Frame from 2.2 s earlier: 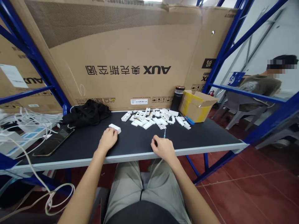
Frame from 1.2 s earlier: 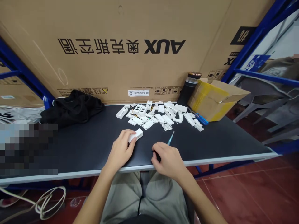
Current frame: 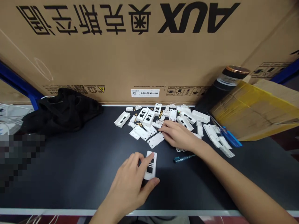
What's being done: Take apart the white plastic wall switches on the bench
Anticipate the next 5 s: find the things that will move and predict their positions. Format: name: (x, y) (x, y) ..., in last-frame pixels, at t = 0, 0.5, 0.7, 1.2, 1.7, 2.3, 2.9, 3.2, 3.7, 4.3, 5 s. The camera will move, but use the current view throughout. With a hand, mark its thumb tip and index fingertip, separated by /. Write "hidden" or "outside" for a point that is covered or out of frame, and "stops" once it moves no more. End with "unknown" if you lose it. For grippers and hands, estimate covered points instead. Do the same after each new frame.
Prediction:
white plastic switch housing: (150, 166) (162, 165) (164, 166) (159, 152) (156, 146) (155, 147) (158, 141) (159, 143) (155, 142) (157, 140) (156, 136)
white switch rocker cover: hidden (170, 144) (170, 144) (171, 139) (173, 134) (173, 130) (173, 125) (170, 132) (168, 140) (173, 134) (173, 130)
left hand: (155, 178)/(154, 155) (154, 170)/(153, 163) (159, 171)/(156, 164) (161, 159)/(155, 150) (160, 150)/(152, 144) (158, 144)/(156, 141) (156, 139)/(158, 134) (158, 140)/(158, 134) (158, 140)/(155, 135) (153, 133)/(155, 134) (153, 137)/(154, 133)
right hand: (163, 132)/(160, 133) (166, 135)/(164, 137) (172, 134)/(170, 135) (170, 146)/(169, 137) (171, 134)/(168, 135) (171, 133)/(175, 131) (174, 130)/(174, 129) (171, 137)/(173, 133) (166, 144)/(158, 136) (167, 139)/(172, 138) (172, 135)/(168, 131)

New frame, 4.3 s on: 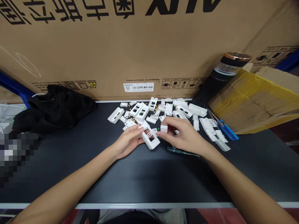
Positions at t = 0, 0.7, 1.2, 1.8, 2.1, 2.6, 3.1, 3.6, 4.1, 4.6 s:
white plastic switch housing: (149, 136) (148, 132) (148, 132) (146, 131) (145, 132) (146, 130) (145, 131) stops
white switch rocker cover: (164, 129) (164, 126) (162, 122) (152, 132) (150, 132) (148, 132) (148, 131) (148, 134) stops
left hand: (144, 129)/(147, 129) (144, 133)/(146, 128) (143, 132)/(144, 133) (145, 133)/(150, 129) (143, 130)/(147, 128) (143, 127)/(148, 127) (144, 131)/(147, 128) (145, 132)/(149, 130) (145, 133)/(147, 129) (146, 136)/(147, 131)
right hand: (158, 134)/(164, 133) (164, 131)/(160, 126) (165, 128)/(160, 123) (155, 138)/(149, 131) (154, 136)/(150, 130) (152, 136)/(151, 137) (153, 138)/(150, 136) (153, 140)/(150, 138) (151, 137)/(151, 129) (150, 139)/(152, 132)

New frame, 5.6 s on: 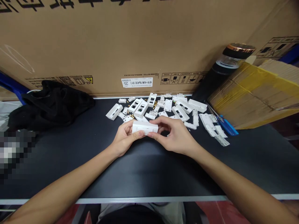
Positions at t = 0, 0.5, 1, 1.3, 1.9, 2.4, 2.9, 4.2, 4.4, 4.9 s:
white switch rocker cover: (145, 130) (145, 127) (154, 114) (153, 116) (154, 115) (150, 117) (150, 117) (146, 123) (144, 127) (148, 126)
left hand: (144, 132)/(145, 125) (143, 124)/(145, 124) (139, 120)/(143, 121) (143, 124)/(141, 123) (143, 122)/(140, 123) (145, 128)/(140, 124) (146, 129)/(152, 125) (133, 121)/(142, 122) (131, 119)/(145, 123) (140, 128)/(145, 124)
right hand: (148, 134)/(150, 127) (148, 133)/(147, 124) (159, 119)/(158, 116) (158, 121)/(157, 116) (158, 121)/(157, 116) (153, 125)/(153, 119) (152, 126)/(152, 121) (150, 131)/(148, 125) (151, 133)/(147, 126) (156, 132)/(152, 126)

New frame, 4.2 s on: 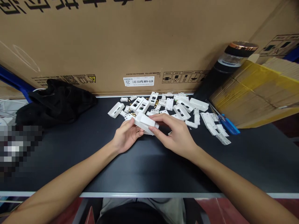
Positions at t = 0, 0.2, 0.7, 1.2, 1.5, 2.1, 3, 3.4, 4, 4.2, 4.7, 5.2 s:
white plastic switch housing: (145, 126) (143, 128) (147, 127) (147, 129) (148, 130) (148, 127) (148, 128) (149, 130) (136, 123) (132, 121) (133, 124) (134, 123)
white switch rocker cover: (148, 121) (145, 124) (150, 124) (148, 129) (150, 132) (149, 129) (148, 130) (148, 133) (135, 124) (131, 120) (132, 124) (133, 123)
left hand: (135, 118)/(143, 120) (133, 117)/(147, 120) (142, 125)/(147, 121) (146, 130)/(146, 128) (148, 135)/(151, 128) (148, 134)/(148, 129) (148, 135)/(142, 134) (151, 140)/(151, 125) (143, 125)/(133, 122) (139, 121)/(131, 114) (140, 125)/(133, 119) (140, 123)/(130, 120)
right hand: (152, 128)/(149, 122) (152, 130)/(149, 124) (157, 129)/(153, 123) (160, 131)/(154, 129) (160, 135)/(151, 131) (153, 134)/(150, 119) (150, 134)/(156, 129) (151, 138)/(158, 133) (180, 124)/(179, 126) (170, 123)/(170, 124) (161, 122)/(161, 121) (160, 121)/(159, 123)

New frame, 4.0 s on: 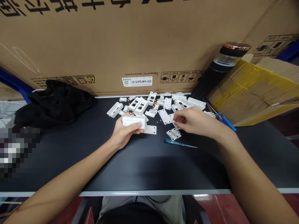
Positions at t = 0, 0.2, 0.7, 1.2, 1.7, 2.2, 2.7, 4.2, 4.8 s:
white plastic switch housing: (134, 123) (130, 120) (132, 123) (132, 122) (132, 123) (139, 120) (143, 121) stops
white switch rocker cover: (133, 123) (129, 119) (131, 123) (131, 122) (131, 123) (139, 120) (142, 119) stops
tiny green plastic piece: (157, 122) (157, 122) (157, 122) (156, 121) (154, 121) (152, 121) (150, 121) (148, 122) hidden
left hand: (141, 124)/(132, 121) (137, 120)/(129, 114) (138, 124)/(131, 118) (139, 122)/(128, 120) (137, 123)/(129, 119) (142, 122)/(138, 115) (145, 125)/(144, 114) stops
right hand: (178, 123)/(177, 125) (168, 122)/(168, 123) (159, 121)/(159, 120) (158, 120)/(158, 122) (157, 121)/(156, 122) (159, 118)/(160, 121) (153, 120)/(150, 124) (150, 122)/(150, 126) (150, 122)/(151, 125)

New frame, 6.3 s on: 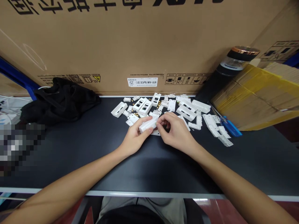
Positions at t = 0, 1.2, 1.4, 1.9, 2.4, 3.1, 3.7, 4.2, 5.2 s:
white plastic switch housing: (149, 124) (149, 125) (149, 126) (149, 126) (148, 125) (148, 125) (148, 125) (145, 127) (133, 118)
white switch rocker cover: (149, 124) (149, 125) (149, 125) (148, 125) (148, 125) (147, 125) (147, 125) (145, 128) (132, 117)
left hand: (152, 128)/(152, 119) (153, 128)/(154, 120) (153, 128)/(154, 120) (154, 128)/(154, 120) (154, 127)/(154, 120) (153, 127)/(153, 119) (153, 128)/(152, 119) (155, 131)/(150, 123) (140, 119)/(138, 112)
right hand: (159, 125)/(159, 127) (159, 126)/(159, 128) (159, 127)/(159, 128) (158, 126)/(158, 127) (158, 126)/(158, 127) (157, 125)/(157, 126) (156, 124)/(157, 123) (153, 131)/(155, 122) (182, 108)/(179, 107)

